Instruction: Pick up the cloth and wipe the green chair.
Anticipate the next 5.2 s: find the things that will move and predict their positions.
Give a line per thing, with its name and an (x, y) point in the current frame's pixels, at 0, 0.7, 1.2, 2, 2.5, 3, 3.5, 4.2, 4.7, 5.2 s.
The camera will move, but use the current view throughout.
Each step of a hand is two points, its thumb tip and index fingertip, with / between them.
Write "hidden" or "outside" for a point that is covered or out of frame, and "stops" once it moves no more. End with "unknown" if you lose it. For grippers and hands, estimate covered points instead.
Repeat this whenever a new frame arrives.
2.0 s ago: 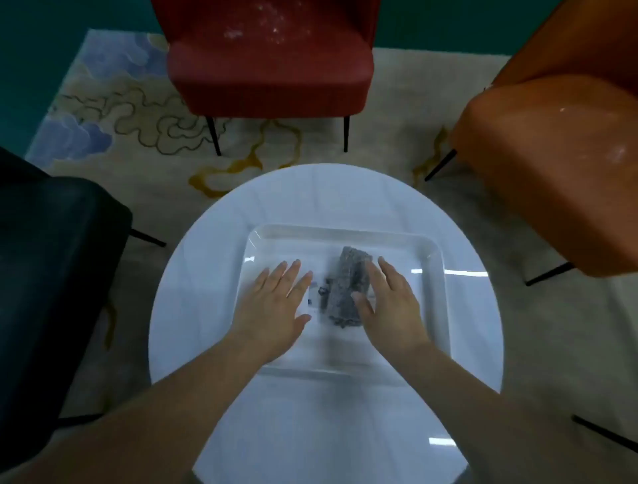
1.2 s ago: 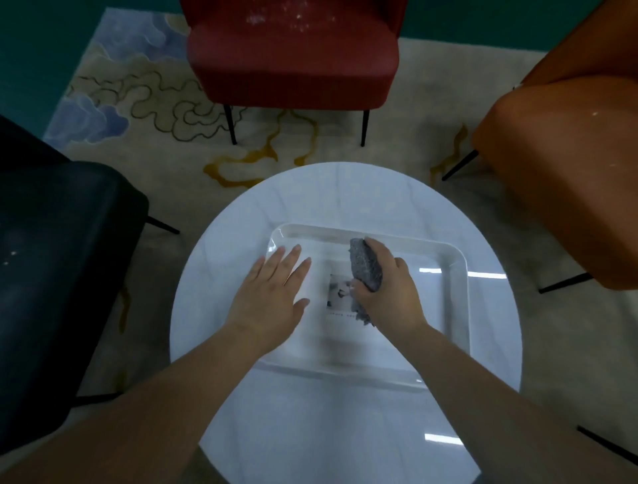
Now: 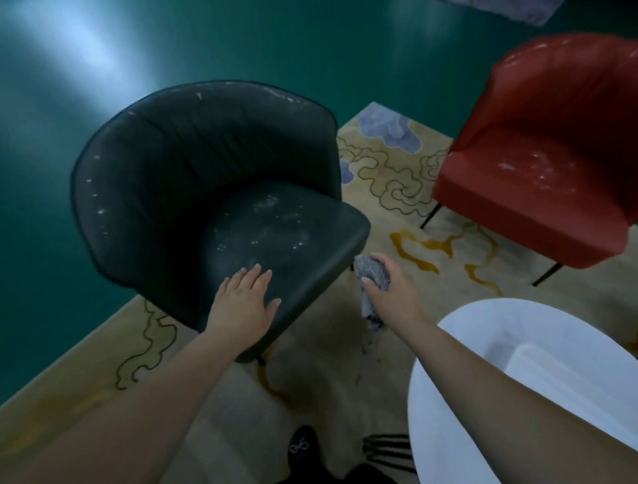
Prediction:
small grey cloth: (371, 282) (289, 201) (270, 219) (242, 287) (257, 261) (254, 262) (247, 267) (230, 261) (223, 253) (223, 248)
left hand: (280, 295)/(269, 265) (224, 236)/(207, 221) (222, 269)/(208, 254) (230, 308)/(218, 289) (233, 301)/(218, 288) (247, 288)/(231, 278) (246, 289)/(233, 276) (230, 287)/(211, 277) (225, 281)/(207, 272) (224, 280)/(204, 271)
right hand: (363, 276)/(371, 252) (280, 192)/(278, 187) (266, 220)/(259, 208) (247, 291)/(234, 282) (256, 262)/(251, 251) (256, 266)/(247, 256) (247, 274)/(249, 271) (234, 267)/(227, 263) (227, 257)/(214, 249) (220, 250)/(218, 242)

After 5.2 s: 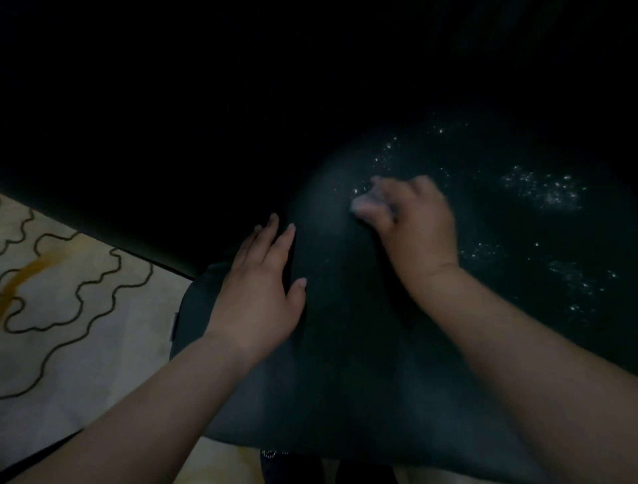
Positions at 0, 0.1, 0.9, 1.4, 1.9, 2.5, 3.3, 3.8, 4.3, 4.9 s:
small grey cloth: (371, 205) (354, 221) (362, 178) (381, 155) (336, 206) (418, 122) (416, 168) (545, 154) (575, 166) (580, 184)
left hand: (306, 274)/(291, 216) (305, 278)/(288, 217) (332, 250)/(290, 185) (343, 242)/(293, 169) (336, 253)/(282, 181) (388, 215)/(346, 128) (389, 212)/(367, 135) (429, 204)/(425, 137) (434, 205)/(433, 138) (435, 204)/(438, 137)
right hand: (359, 204)/(373, 179) (346, 221)/(358, 192) (351, 186)/(363, 147) (372, 158)/(389, 124) (334, 222)/(331, 183) (415, 124)/(423, 108) (412, 173)/(419, 147) (547, 155)/(555, 138) (568, 168)/(574, 149) (577, 178)/(584, 163)

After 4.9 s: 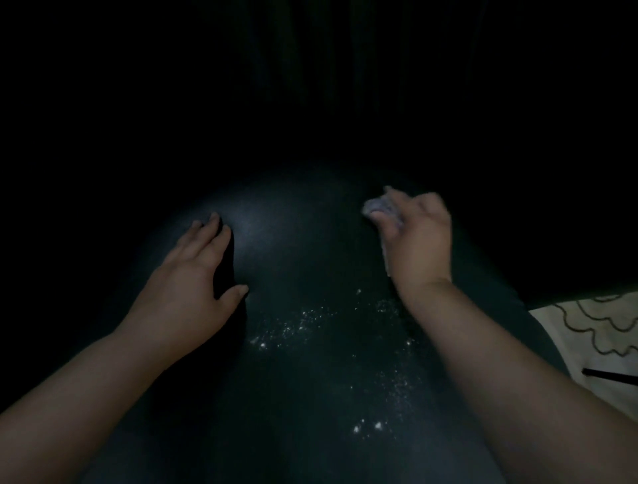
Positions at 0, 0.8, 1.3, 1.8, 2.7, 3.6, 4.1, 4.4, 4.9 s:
small grey cloth: (382, 213) (331, 272) (247, 344) (280, 358) (432, 284) (354, 405) (337, 428) (290, 453) (257, 453)
left hand: (248, 283)/(227, 214) (227, 372)/(193, 286) (228, 422)/(182, 325) (250, 439)/(201, 341) (337, 375)/(313, 292) (309, 429)/(301, 349) (255, 455)/(250, 378) (227, 460)/(224, 388) (194, 458)/(195, 388)
right hand: (376, 209)/(380, 191) (330, 272)/(337, 255) (244, 358)/(247, 318) (277, 366)/(275, 334) (433, 289)/(437, 264) (350, 417)/(342, 379) (348, 423)/(337, 444) (279, 457)/outside (245, 455)/(254, 475)

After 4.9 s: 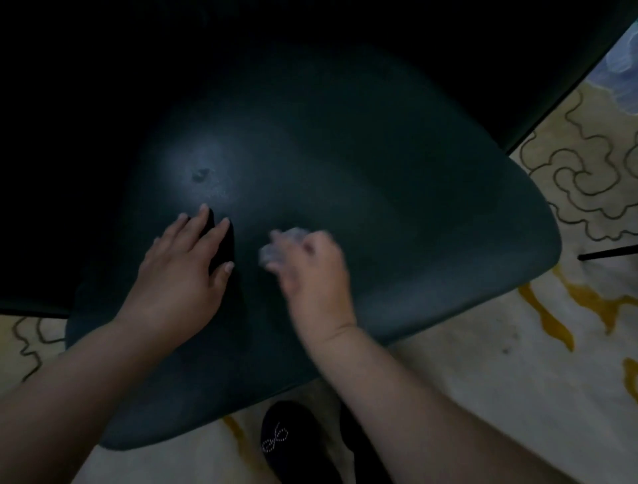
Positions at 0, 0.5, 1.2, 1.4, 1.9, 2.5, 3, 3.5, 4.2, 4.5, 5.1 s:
small grey cloth: (280, 250) (283, 168) (165, 27) outside outside hidden outside outside outside outside outside
left hand: (230, 263)/(223, 215) (196, 257)/(179, 208) outside unknown
right hand: (271, 253)/(279, 264) (290, 161)/(283, 164) (135, 7)/outside outside unknown

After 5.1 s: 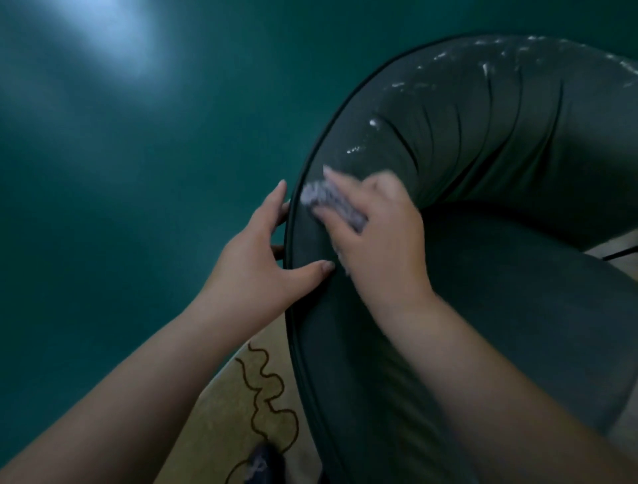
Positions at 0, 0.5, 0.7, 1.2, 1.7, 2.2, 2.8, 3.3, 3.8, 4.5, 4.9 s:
small grey cloth: (333, 208) (347, 179) (368, 126) (392, 96) (415, 79) (445, 59) (444, 71) (460, 89) (504, 115) (493, 87) (522, 63)
left hand: (331, 270)/(283, 174) (330, 222)/(315, 129) (328, 213)/(321, 119) (345, 181)/(342, 98) (370, 133)/(364, 64) (389, 116)/(395, 47) (413, 79)/(455, 12) (435, 72)/(468, 22) (464, 67)/(494, 34) (471, 68)/(506, 26) (470, 70)/(494, 27)
right hand: (317, 208)/(330, 164) (328, 171)/(347, 139) (356, 107)/(377, 88) (383, 81)/(401, 66) (409, 62)/(422, 52) (445, 39)/(460, 32) (437, 56)/(455, 51) (459, 72)/(475, 76) (514, 95)/(532, 89) (485, 81)/(496, 67) (525, 40)/(546, 37)

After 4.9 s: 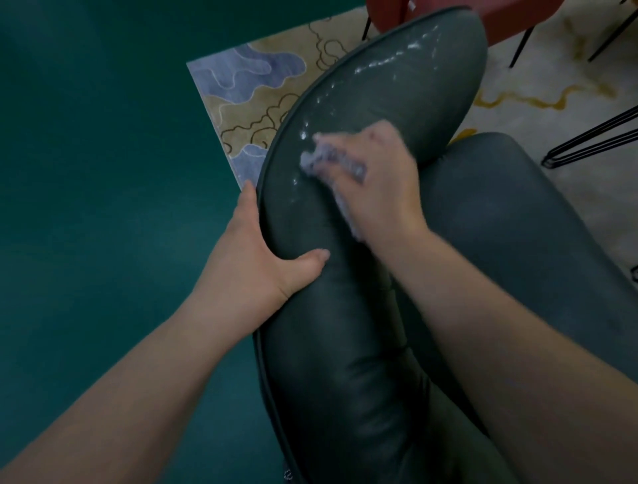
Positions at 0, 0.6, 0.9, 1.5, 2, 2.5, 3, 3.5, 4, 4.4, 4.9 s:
small grey cloth: (333, 172) (332, 120) (306, 167) (322, 109) (329, 72) (364, 52) (394, 47) (422, 43) (452, 48) (484, 44) (464, 75)
left hand: (329, 256)/(263, 168) (327, 257)/(271, 173) (328, 259)/(289, 176) (318, 247)/(285, 172) (305, 203)/(305, 126) (321, 147)/(318, 82) (364, 101)/(357, 41) (399, 76)/(396, 33) (426, 75)/(422, 39) (432, 73)/(430, 23) (436, 59)/(436, 21)
right hand: (311, 156)/(319, 129) (323, 104)/(323, 100) (284, 165)/(287, 150) (305, 90)/(311, 101) (320, 56)/(319, 71) (354, 35)/(359, 54) (387, 32)/(397, 27) (417, 33)/(428, 25) (450, 32)/(459, 28) (489, 26)/(489, 27) (473, 62)/(477, 54)

